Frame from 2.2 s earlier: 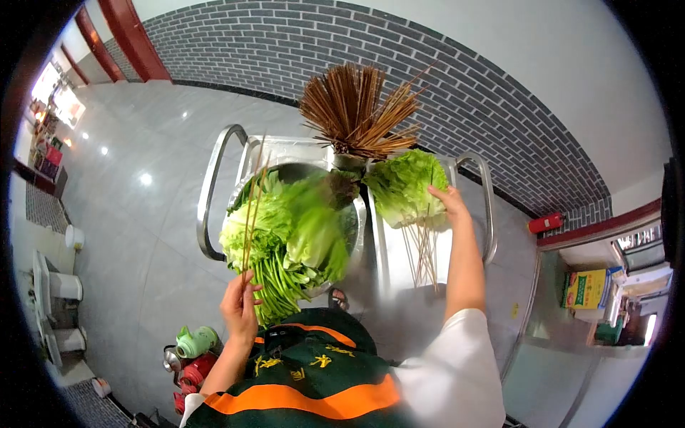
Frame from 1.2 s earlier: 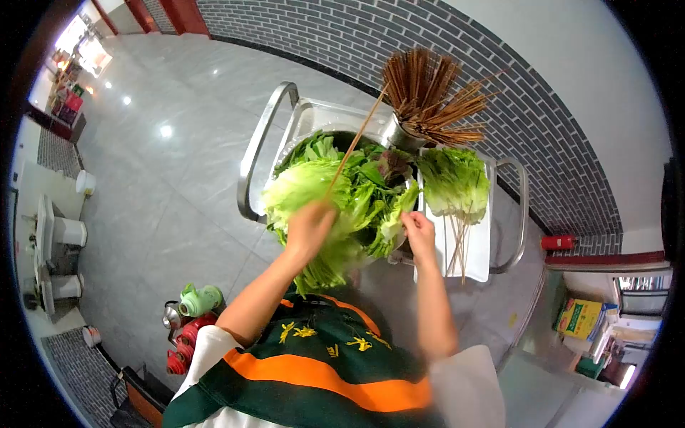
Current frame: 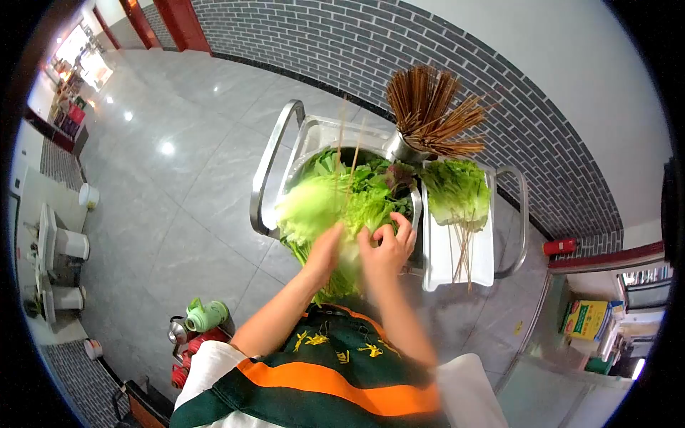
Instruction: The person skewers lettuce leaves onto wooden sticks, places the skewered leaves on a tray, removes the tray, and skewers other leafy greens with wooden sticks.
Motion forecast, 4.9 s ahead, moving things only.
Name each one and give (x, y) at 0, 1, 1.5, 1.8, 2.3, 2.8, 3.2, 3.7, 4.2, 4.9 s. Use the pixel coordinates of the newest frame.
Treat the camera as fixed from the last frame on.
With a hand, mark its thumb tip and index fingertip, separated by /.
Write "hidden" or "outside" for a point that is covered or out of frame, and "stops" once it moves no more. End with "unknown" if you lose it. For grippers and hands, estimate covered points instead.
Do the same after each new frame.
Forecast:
bunch of green lettuce leaves: (364, 209) (423, 195) (431, 192) (429, 195) (419, 196) (412, 201) (421, 199) (444, 185) (469, 192) (457, 194)
thin wooden skewer: (352, 177) (339, 247) (355, 244) (362, 244) (371, 239) (370, 237) (383, 233) (433, 211) (473, 235) hidden
thin wooden skewer: (338, 166) (352, 221) (358, 233) (360, 226) (367, 234) (367, 231) (380, 228) (428, 202) (377, 205) (310, 200)
left hand: (343, 233)/(345, 233) (297, 283)/(304, 268) (295, 289)/(301, 277) (305, 292)/(311, 280) (317, 290)/(323, 277) (312, 280)/(321, 267) (329, 274)/(337, 262) (388, 258)/(395, 240) (367, 252)/(378, 235) (309, 243)/(313, 232)
right hand: (368, 231)/(380, 242) (410, 209)/(423, 192) (411, 209)/(424, 197) (407, 216)/(418, 204) (428, 198)/(435, 196) (427, 198)/(418, 194) (436, 205)/(427, 200) (418, 234)/(413, 228) (482, 230)/(480, 229) (397, 220)/(402, 221)

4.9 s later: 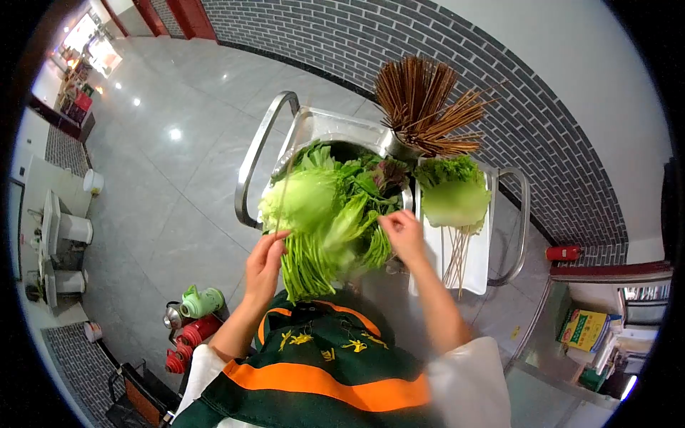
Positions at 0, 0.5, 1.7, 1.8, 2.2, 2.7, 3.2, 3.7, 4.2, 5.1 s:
bunch of green lettuce leaves: (303, 200) (303, 200) (289, 201) (290, 211) (300, 228) (303, 221) (303, 214) (305, 220) (298, 218) (305, 208)
small lettuce leaf: (348, 223) (365, 209) (366, 213) (364, 214) (356, 219) (358, 234) (358, 234) (358, 234) (370, 215) (310, 201)
thin wooden skewer: (283, 198) hidden hidden (256, 240) (268, 203) (284, 155) (281, 169) (273, 206) (263, 184) (273, 172)
left hand: (279, 243)/(285, 230) (289, 207)/(288, 197) (286, 200)/(289, 200) (289, 220)/(294, 218) (289, 240)/(292, 229) (290, 245)/(293, 227) (299, 248)/(301, 230) (291, 249)/(290, 243) (287, 246)/(288, 230) (300, 217)/(306, 209)
right hand: (380, 220)/(386, 221) (376, 201)/(378, 204) (354, 221)/(360, 209) (352, 220)/(358, 206) (351, 225)/(353, 213) (300, 244)/(307, 230) (303, 233)/(314, 230) (381, 232)/(386, 229) (398, 203)/(400, 205) (358, 201)/(353, 195)

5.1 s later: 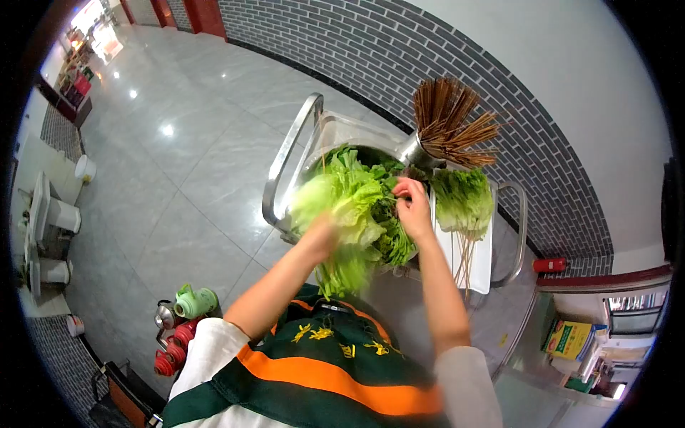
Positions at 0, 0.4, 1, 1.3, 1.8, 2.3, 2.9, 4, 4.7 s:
bunch of green lettuce leaves: (351, 203) (351, 204) (352, 206) (363, 204) (395, 198) (431, 185) (435, 185) (405, 186) (422, 193)
thin wooden skewer: (323, 166) (321, 162) (333, 168) (335, 159) (368, 168) (348, 238) (366, 232) (367, 230) (398, 219)
left hand: (350, 211)/(352, 205) (350, 220)/(342, 208) (349, 218)/(343, 214) (358, 219)/(351, 207) (323, 222)/(325, 204) (301, 266)/(311, 252) (313, 274)/(321, 260) (316, 263)/(327, 248) (360, 253)/(367, 238)
right hand: (400, 200)/(396, 194) (360, 215)/(378, 207) (357, 227)/(370, 213) (389, 219)/(367, 214) (396, 212)/(398, 201) (426, 199)/(439, 189) (421, 203)/(437, 193) (432, 192)/(422, 183) (426, 219)/(419, 211)

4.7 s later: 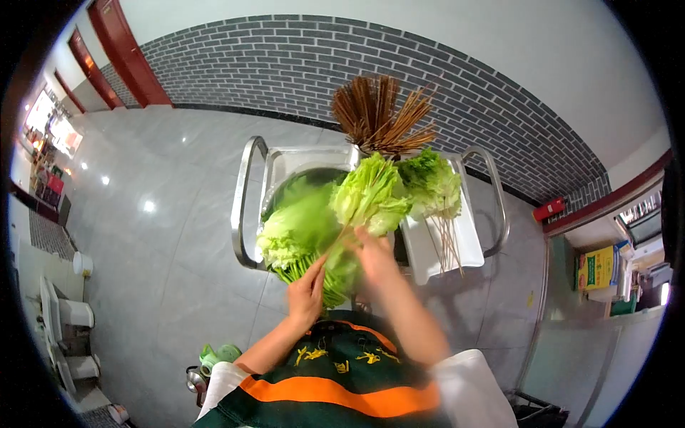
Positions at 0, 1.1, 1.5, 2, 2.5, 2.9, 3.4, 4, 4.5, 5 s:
bunch of green lettuce leaves: (370, 195) (428, 183) stops
bunch of green lettuce leaves: (287, 233) (287, 233) (287, 233) (287, 233) (287, 233) (283, 239) (287, 218) (288, 223) (312, 220) (309, 229)
thin wooden skewer: (345, 230) (433, 216) hidden hidden hidden hidden hidden hidden hidden hidden
thin wooden skewer: hidden hidden hidden (424, 131) (509, 199) (364, 202) (264, 206) (256, 227) (285, 236) (281, 236)
pair of wooden skewers: hidden hidden hidden (421, 130) (516, 198) (366, 203) (263, 209) (255, 227) (286, 235) (280, 236)
left hand: (321, 272)/(323, 257) (415, 214)/(418, 194) (428, 203)/(430, 186) (427, 201)/(427, 186) (462, 201)/(462, 166) (238, 241)/(246, 241) (275, 225)/(280, 228) (277, 246)/(275, 244) (306, 245)/(305, 239) (301, 243)/(302, 243)
right hand: (367, 221)/(366, 215) (434, 209)/(433, 207) (437, 176)/(440, 167) (440, 134)/(436, 131) (588, 186)/(574, 173) (282, 215)/(282, 209) (286, 228)/(281, 219) (355, 239)/(356, 235) (323, 238)/(328, 233) (325, 248)/(334, 247)

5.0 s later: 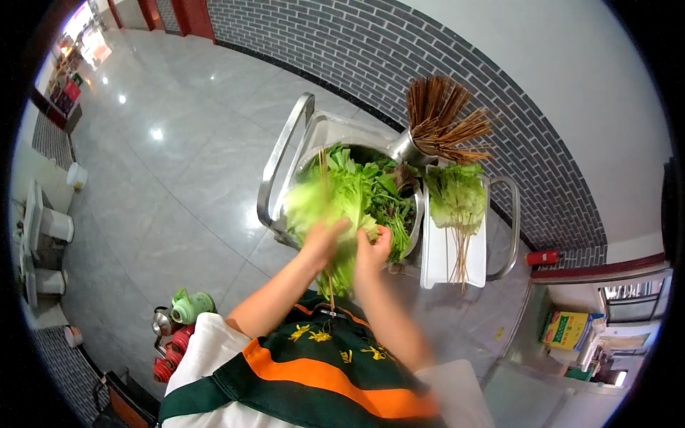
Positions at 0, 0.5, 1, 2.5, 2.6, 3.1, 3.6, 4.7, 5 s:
bunch of green lettuce leaves: (345, 203) (363, 205) (413, 175) (435, 167) (435, 167) (433, 169) (419, 177) (411, 189) (416, 186)
thin wooden skewer: (325, 203) (336, 193) (355, 197) (360, 210) (360, 210) (367, 203) (374, 201) (377, 212) (380, 209)
pair of wooden skewers: (324, 203) (337, 190) (338, 207) (330, 218) (330, 218) (339, 210) (352, 211) (360, 220) (364, 210)
left hand: (346, 217)/(344, 217) (341, 220)/(340, 220) (320, 247)/(325, 238) (316, 241)/(311, 242) (317, 240)/(313, 242) (326, 241)/(324, 241) (341, 241)/(339, 240) (346, 242)/(343, 242) (355, 238)/(353, 236)
right hand: (363, 228)/(371, 229) (369, 218)/(365, 213) (407, 191)/(423, 184) (418, 194)/(425, 183) (417, 194)/(423, 183) (409, 198)/(426, 187) (399, 204)/(405, 195) (425, 188)/(414, 182) (427, 193)/(412, 187)

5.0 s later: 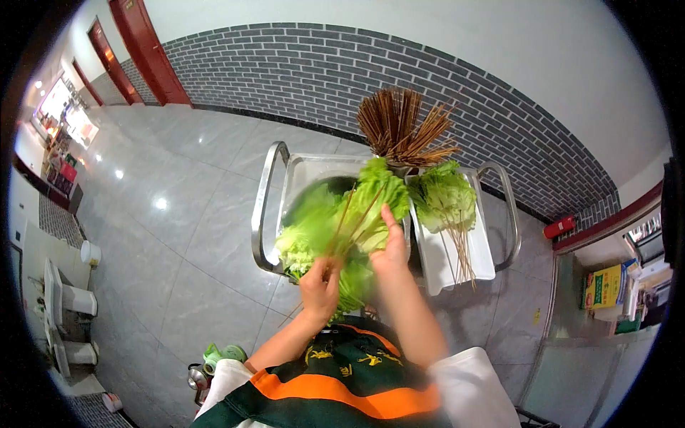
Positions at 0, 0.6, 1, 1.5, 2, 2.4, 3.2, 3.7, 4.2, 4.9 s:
bunch of green lettuce leaves: (371, 203) (407, 200) (475, 196) (453, 188) (441, 193) stops
bunch of green lettuce leaves: hidden (314, 238) (314, 238) (314, 238) (314, 238) (304, 243) (273, 196) (279, 204) (346, 209) (345, 215)
green lettuce leaf: hidden hidden hidden hidden hidden hidden (322, 241) (362, 193) (363, 192) (357, 209)
thin wooden skewer: (354, 232) (419, 234) (457, 235) (458, 235) hidden hidden hidden hidden hidden hidden
pair of wooden skewers: (335, 238) (379, 210) (451, 215) (391, 223) (295, 242) (277, 223) (248, 191) (258, 208) (284, 206) (318, 203)
left hand: (333, 264)/(331, 263) (385, 239)/(382, 236) (450, 244)/(447, 239) (399, 240)/(401, 237) (304, 263)/(307, 254) (276, 241)/(274, 228) (263, 196)/(263, 195) (268, 202)/(271, 195) (329, 209)/(340, 210) (328, 207)/(330, 208)
right hand: (388, 206)/(375, 205) (419, 248)/(409, 245) (464, 231)/(459, 228) (460, 190)/(460, 188) (468, 197)/(485, 189) (316, 224)/(319, 217) (342, 215)/(351, 209) (379, 183)/(382, 179) (360, 172)/(359, 169) (373, 210)/(354, 222)

